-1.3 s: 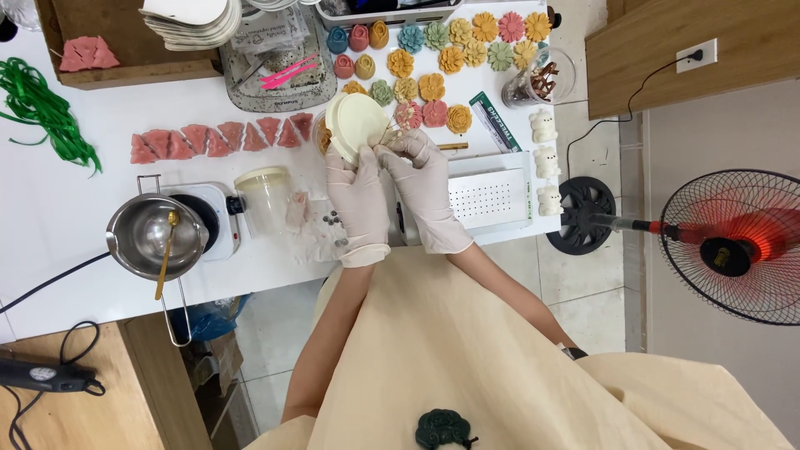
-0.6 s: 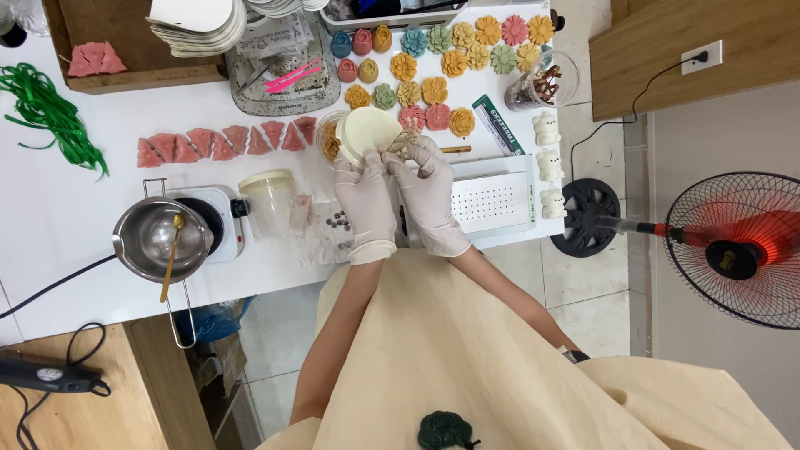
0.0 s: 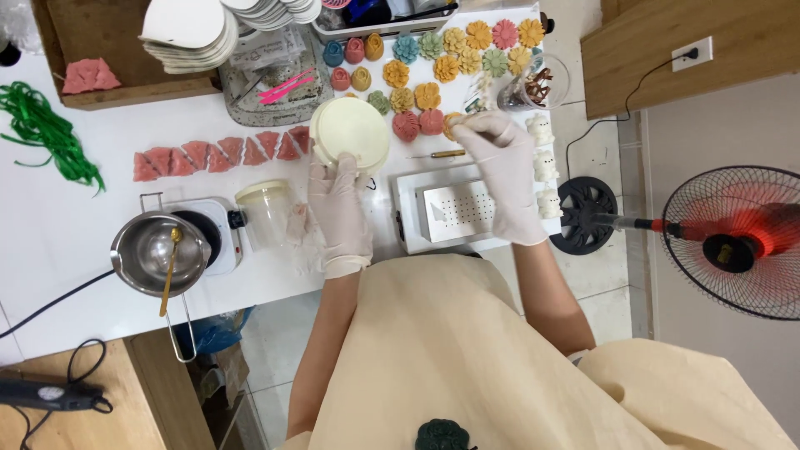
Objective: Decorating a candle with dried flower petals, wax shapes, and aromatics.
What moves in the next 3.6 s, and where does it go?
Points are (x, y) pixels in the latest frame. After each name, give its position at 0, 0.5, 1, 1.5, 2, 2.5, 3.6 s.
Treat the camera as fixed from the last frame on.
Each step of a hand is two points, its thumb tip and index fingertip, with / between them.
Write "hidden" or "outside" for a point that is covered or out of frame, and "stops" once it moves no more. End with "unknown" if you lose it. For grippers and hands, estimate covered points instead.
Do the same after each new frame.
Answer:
round cream wax candle: (350, 134) (340, 145) (337, 147) (354, 142) (316, 165) (241, 223) (247, 298)
small dried white flower sprig: (482, 95) (558, 86) (542, 79) hidden hidden hidden hidden
left hand: (347, 159)/(325, 137) (337, 166)/(322, 145) (334, 169)/(319, 150) (337, 170)/(328, 145) (312, 181)/(298, 162) (249, 241)/(214, 223) (247, 316)/(220, 289)
right hand: (460, 133)/(460, 129) (567, 116)/(577, 108) (553, 95)/(563, 87) (549, 76)/(551, 74) (552, 72)/(546, 66) (559, 56)/(564, 42) (376, 308)/(373, 295)

